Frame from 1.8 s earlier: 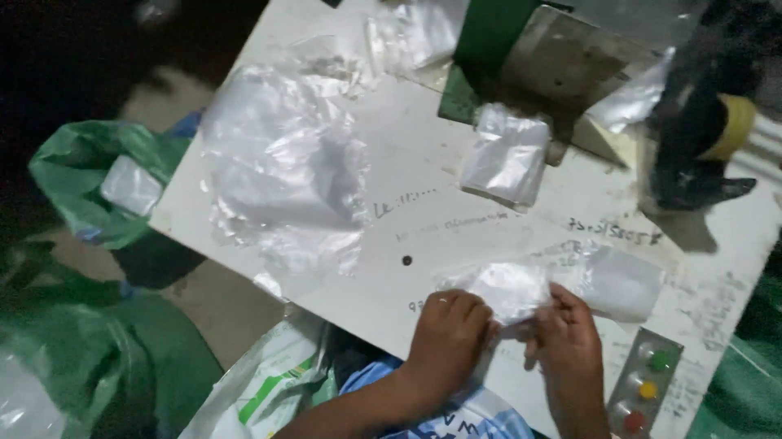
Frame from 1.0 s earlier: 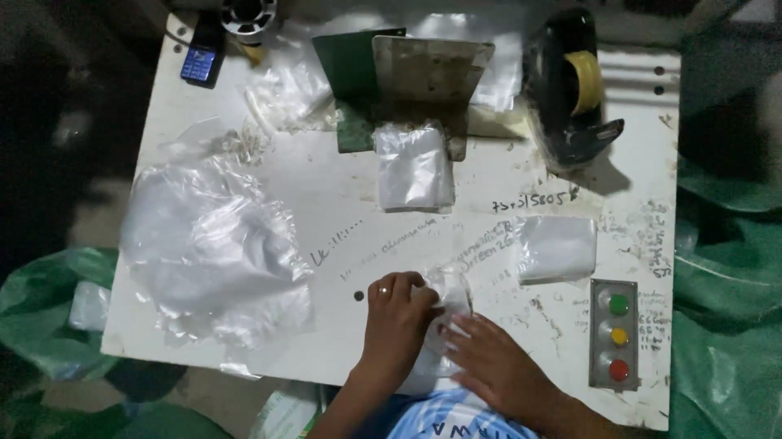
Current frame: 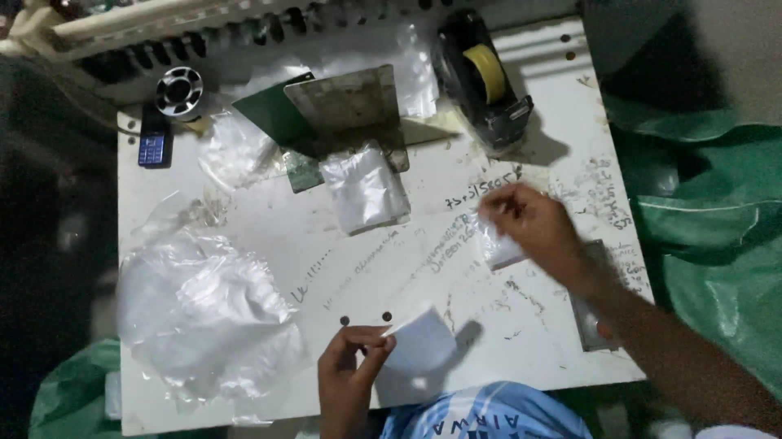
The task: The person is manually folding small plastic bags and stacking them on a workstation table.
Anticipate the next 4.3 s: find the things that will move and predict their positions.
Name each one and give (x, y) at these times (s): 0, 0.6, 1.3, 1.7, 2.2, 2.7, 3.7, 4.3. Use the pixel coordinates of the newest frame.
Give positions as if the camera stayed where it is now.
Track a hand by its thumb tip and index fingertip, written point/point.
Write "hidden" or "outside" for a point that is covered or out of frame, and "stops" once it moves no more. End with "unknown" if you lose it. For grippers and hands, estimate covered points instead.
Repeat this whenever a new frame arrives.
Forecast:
folded clear plastic bag packet: (418, 343) (403, 305) (446, 302) (487, 314) (482, 315) (513, 231) (489, 281) hidden
flat plastic bag packet: (501, 244) (501, 244) (501, 244) (501, 244) (501, 244) (501, 244) (481, 297) hidden
stack of folded plastic packets: (364, 188) (364, 188) (364, 188) (364, 188) (364, 188) (367, 189) (465, 267) hidden
left hand: (391, 338)/(383, 344) (404, 339)/(395, 344) (455, 321)/(456, 328) (451, 316)/(435, 315) (446, 305)/(433, 302) (343, 195)/(314, 200) (463, 293)/(454, 262) (446, 275)/(443, 261)
right hand: (486, 214)/(483, 208) (525, 130)/(533, 146) (465, 295)/(470, 309) (480, 322)/(469, 263) (461, 297)/(478, 290) (504, 242)/(492, 198) (482, 279)/(487, 253) (624, 184)/(623, 166)

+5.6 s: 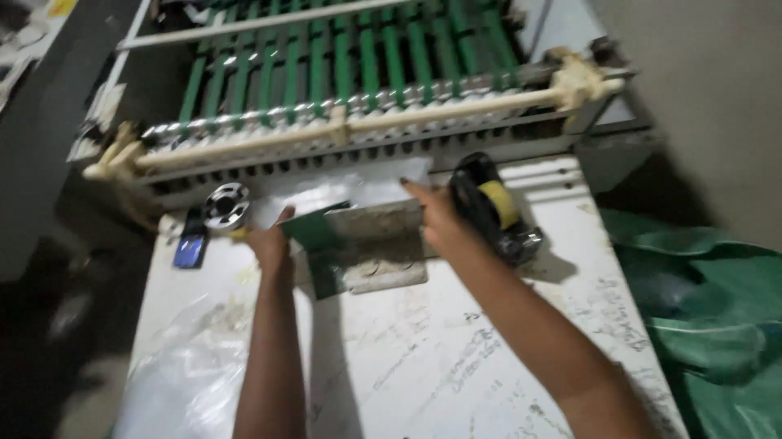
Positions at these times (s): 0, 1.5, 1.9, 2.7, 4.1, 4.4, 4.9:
bundle of clear plastic bags: (391, 185) outside outside outside outside outside (515, 411)
bundle of clear plastic bags: (299, 201) (390, 357) stops
right hand: (401, 182)/(409, 183) outside outside outside outside outside/(443, 432) (544, 424)/(539, 407)

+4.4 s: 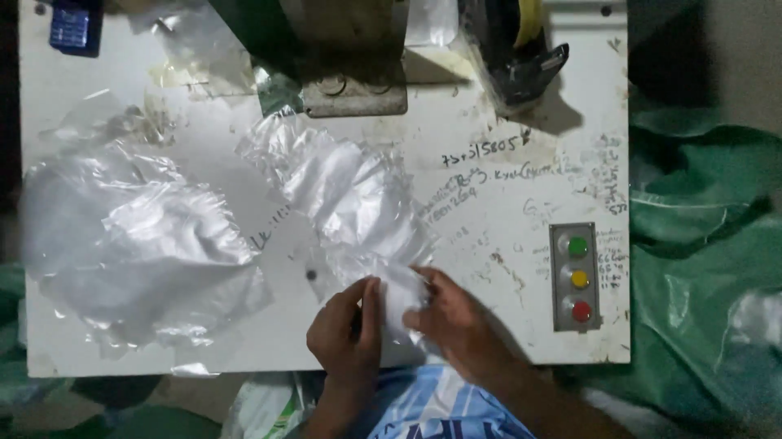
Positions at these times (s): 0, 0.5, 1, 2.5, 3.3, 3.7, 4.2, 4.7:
bundle of clear plastic bags: (401, 305) (480, 266) (459, 293) (451, 302) (492, 264) (502, 252) (543, 227) (512, 211)
left hand: (376, 293)/(375, 288) (460, 302)/(462, 280) (451, 277)/(458, 253) (456, 305)/(452, 311) (511, 298)/(507, 303) (528, 287)/(532, 286) (415, 267)/(414, 265) (351, 212)/(268, 180)
right hand: (404, 310)/(401, 278) (507, 279)/(503, 264) (478, 288)/(480, 264) (562, 135)/(570, 127) (582, 130)/(586, 149) (537, 275)/(553, 300) (557, 251)/(549, 242) (402, 322)/(392, 265)

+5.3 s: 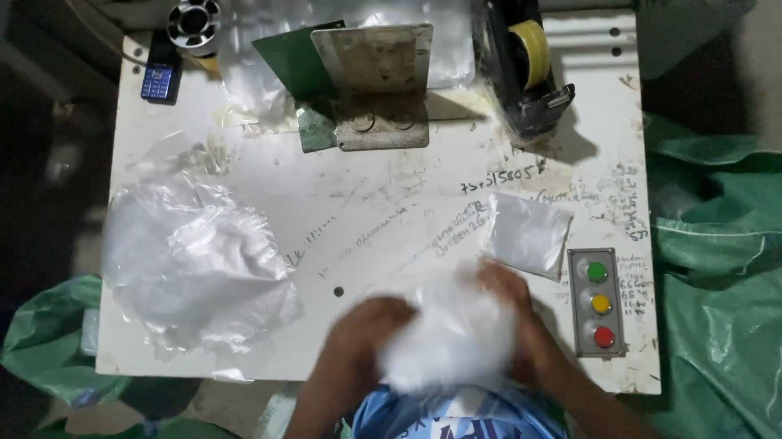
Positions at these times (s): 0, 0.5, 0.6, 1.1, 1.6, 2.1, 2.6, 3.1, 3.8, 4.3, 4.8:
bundle of clear plastic bags: (450, 335) (440, 377) (444, 370) (468, 329) (472, 325) (422, 343) (415, 354) (394, 321) (416, 293) (409, 314) (411, 321)
single clear plastic bag: hidden hidden hidden (240, 305) (271, 317) (338, 309) (366, 311) (363, 313) (406, 278) (400, 299) (403, 311)
left hand: (396, 336)/(410, 317) (416, 359)/(393, 391) (412, 338)/(396, 360) (361, 337)/(371, 335) (258, 299)/(263, 301) (375, 326)/(368, 329) (388, 313)/(390, 328) (426, 333)/(424, 342) (413, 310)/(400, 284) (406, 301)/(393, 295) (398, 305)/(392, 298)
right hand: (463, 358)/(492, 279) (453, 425)/(443, 349) (451, 389)/(448, 350) (450, 340)/(448, 323) (452, 336)/(460, 312) (414, 351)/(412, 312) (435, 362)/(405, 323) (435, 346)/(421, 319) (422, 295)/(423, 287) (420, 370)/(410, 336) (422, 360)/(407, 330)

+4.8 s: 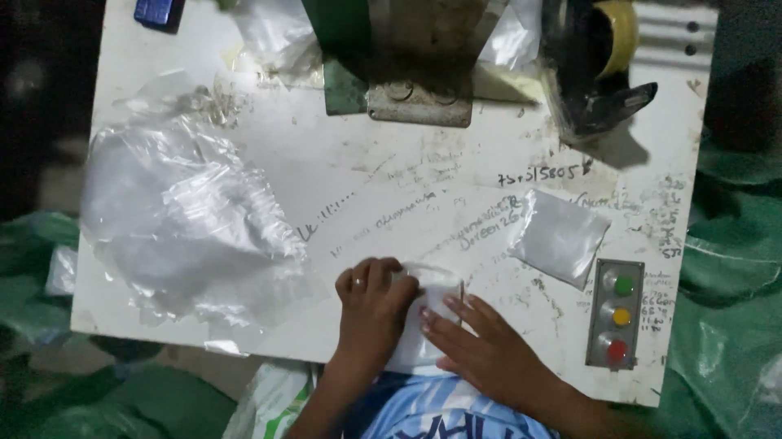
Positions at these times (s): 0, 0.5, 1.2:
bundle of clear plastic bags: (428, 317) (432, 353) (402, 304)
single clear plastic bag: (428, 311) (433, 353) (405, 310)
left hand: (417, 301)/(412, 293) (421, 321)/(413, 315) (404, 342)/(393, 344)
right hand: (437, 360)/(428, 330) (443, 328)/(451, 319) (663, 62)/(665, 81)

